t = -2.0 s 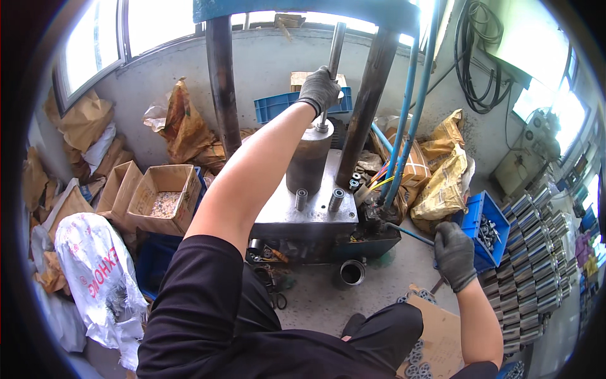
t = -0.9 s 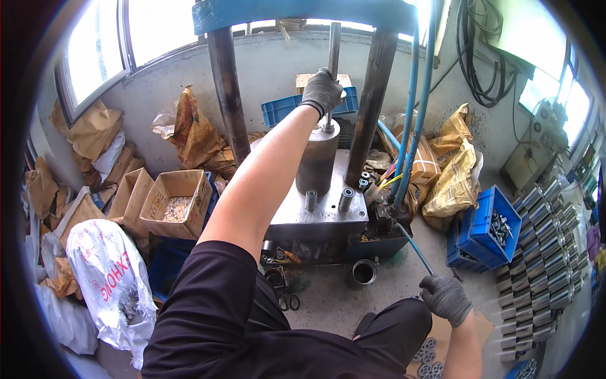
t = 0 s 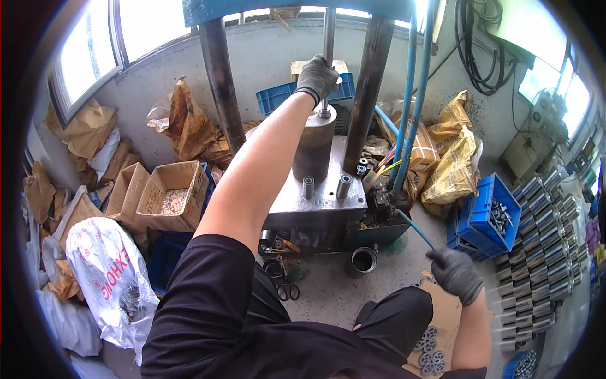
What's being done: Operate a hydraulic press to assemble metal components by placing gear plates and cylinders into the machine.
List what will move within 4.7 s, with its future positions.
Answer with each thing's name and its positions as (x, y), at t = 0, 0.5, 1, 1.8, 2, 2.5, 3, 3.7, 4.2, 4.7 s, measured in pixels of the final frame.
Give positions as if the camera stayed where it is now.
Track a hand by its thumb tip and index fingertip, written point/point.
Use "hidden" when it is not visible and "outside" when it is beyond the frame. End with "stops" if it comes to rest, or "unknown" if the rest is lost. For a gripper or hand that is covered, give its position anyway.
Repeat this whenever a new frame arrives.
blue press lever with ball knob: (419, 232) (427, 201) (418, 235) (419, 233) (419, 237) (419, 235) (428, 215) (432, 190) (430, 214) (428, 226)
steel shaft assembly with gear and bearing: (326, 95) (325, 94) (325, 93) (326, 94) (325, 94) (326, 94) (326, 94) (321, 99) (314, 208) (327, 198)
steel sleeve tube: (329, 33) (329, 34) (329, 32) (329, 34) (329, 34) (329, 36) (328, 36) (294, 74) (284, 181) (290, 176)
left hand: (332, 72)/(327, 67) (338, 77)/(328, 68) (338, 76)/(329, 68) (332, 73)/(327, 68) (333, 74)/(327, 68) (337, 76)/(327, 69) (332, 72)/(327, 68) (335, 98)/(330, 90) (309, 185)/(320, 189) (310, 180)/(321, 182)
right hand: (435, 262)/(432, 256) (458, 166)/(458, 163) (429, 273)/(427, 267) (430, 271)/(428, 265) (429, 277)/(428, 272) (430, 270)/(428, 265) (456, 200)/(456, 196) (455, 142)/(457, 142) (462, 193)/(462, 190) (382, 244)/(384, 237)

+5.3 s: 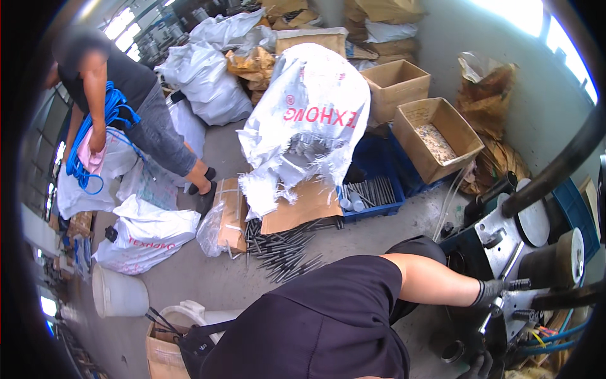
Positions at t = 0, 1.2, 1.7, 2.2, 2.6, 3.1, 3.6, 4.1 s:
steel shaft assembly with gear and bearing: (494, 305) hidden outside outside outside hidden hidden hidden
left hand: (510, 282)/(507, 295) (482, 342)/(485, 338) (476, 333)/(476, 332) (466, 340)/(466, 338) (464, 341)/(465, 339) (465, 351)/(467, 349) (504, 292)/(508, 291) (332, 233)/(332, 232)
right hand: (478, 361)/(486, 352) outside outside outside outside outside (489, 377)/(499, 373) (524, 315)/(534, 311)

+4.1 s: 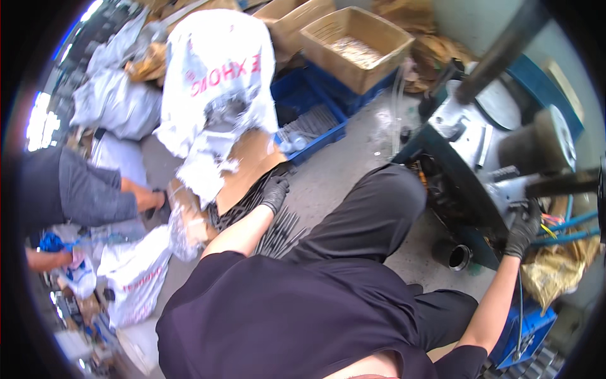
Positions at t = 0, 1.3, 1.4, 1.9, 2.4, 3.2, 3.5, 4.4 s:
dark steel shaft: hidden hidden hidden (263, 187) (497, 185) (513, 224) (505, 241) (493, 269)
small ball bearing: hidden hidden hidden hidden hidden (517, 245) (521, 250) (498, 269)
left hand: (287, 181)/(287, 180) (269, 212)/(267, 209) (269, 213)/(268, 211) (269, 194)/(269, 188) (501, 163)/(500, 148) (495, 244)/(497, 235) (490, 246)/(492, 239) (487, 246)/(486, 241)
right hand: (521, 206)/(531, 199) (505, 264)/(508, 258) (504, 264)/(508, 258) (505, 253)/(510, 242) (508, 233)/(503, 228) (518, 247)/(520, 240) (525, 259)/(527, 246) (500, 266)/(494, 261)

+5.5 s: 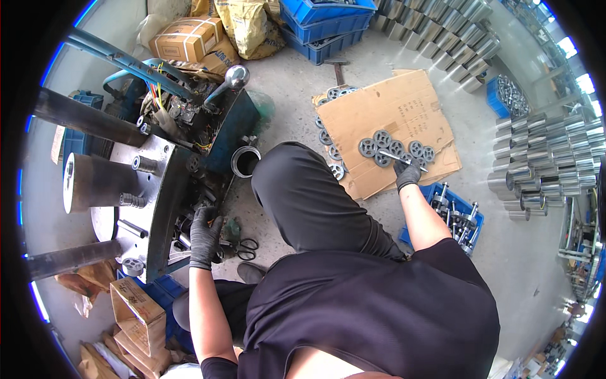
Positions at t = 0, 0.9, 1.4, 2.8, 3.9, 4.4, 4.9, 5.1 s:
blue press lever with ball knob: (220, 90) (220, 90) (220, 90) (220, 90) (220, 90) (201, 105) (228, 83) (230, 81)
dark steel shaft: (401, 160) (381, 151) (382, 179) (367, 162) (258, 101) (177, 218) (176, 223) (170, 223)
small ball bearing: hidden hidden hidden hidden (252, 95) (167, 220) (163, 223) (157, 224)
round gray gear plate: (367, 148) (367, 148) (371, 175) (377, 164) (284, 119) (211, 202) (205, 210) (194, 209)
left hand: (219, 219)/(213, 210) (229, 221)/(224, 212) (233, 226)/(229, 217) (232, 227)/(229, 219) (224, 198)/(214, 184) (191, 212)/(194, 206) (185, 217)/(190, 213) (173, 218)/(181, 213)
right hand: (412, 156)/(406, 155) (376, 145)/(377, 142) (368, 176)/(375, 172) (376, 171)/(378, 162) (261, 125)/(265, 117) (193, 143)/(181, 128) (233, 90)/(220, 73) (234, 93)/(218, 71)

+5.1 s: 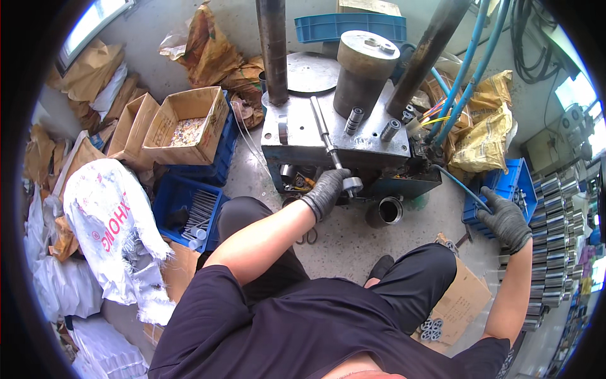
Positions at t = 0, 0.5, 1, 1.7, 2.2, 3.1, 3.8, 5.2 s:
blue press lever with ball knob: (466, 189) (463, 187) (462, 188) (461, 187) (459, 185) (460, 185) (451, 203) (452, 200)
steel sleeve tube: (319, 117) (325, 112) (320, 104) outside outside outside outside outside
dark steel shaft: (338, 165) (335, 159) (331, 153) (351, 26) (369, 15) (365, 19) (373, 21) (374, 16)
small ball bearing: (331, 150) (332, 143) (328, 140) (352, 14) (378, 6) (368, 3) (376, 11) hidden
round gray gear plate: (351, 184) (344, 178) (341, 178) (353, 46) (365, 34) hidden hidden hidden
left hand: (347, 169)/(350, 175) (344, 162)/(347, 168) (342, 159)/(343, 164) (359, 33)/(356, 29) (379, 22)/(373, 18) (373, 33)/(364, 35) (384, 20)/outside (383, 6)/(372, 8)
right hand: (482, 214)/(486, 192) (479, 214)/(483, 197) (479, 212)/(482, 200) (474, 210)/(478, 197) (474, 208)/(476, 198) (474, 213)/(476, 199) (454, 250)/(454, 244) (458, 244)/(459, 236)

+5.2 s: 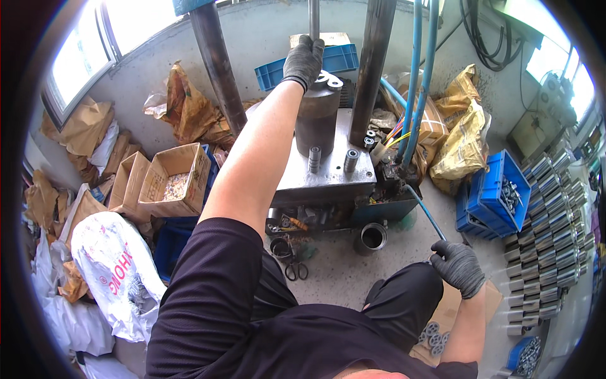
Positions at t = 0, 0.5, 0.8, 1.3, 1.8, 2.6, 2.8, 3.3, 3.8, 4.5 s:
blue press lever with ball knob: (428, 214) (428, 214) (428, 212) (440, 173) (427, 214) (426, 214) (426, 214) (427, 212) (428, 208) (428, 207)
steel sleeve tube: (313, 18) (313, 21) (313, 25) (316, 33) (317, 36) (316, 39) stops
dark steel shaft: (314, 54) (314, 55) (314, 58) (315, 62) stops
left hand: (320, 41)/(312, 46) (321, 42)/(311, 46) (322, 52)/(313, 53) (323, 62)/(313, 49) (324, 63)/(314, 50) (320, 52)/(319, 51) (318, 53)/(319, 53) (317, 57)/(321, 57) stops
right hand: (435, 258)/(436, 249) (436, 257)/(438, 253) (441, 247)/(441, 239) (471, 132)/(470, 124) (441, 260)/(437, 253) (438, 259)/(436, 256) (437, 262)/(437, 259) (441, 254)/(438, 248) (443, 245)/(441, 238) (445, 241)/(442, 233)

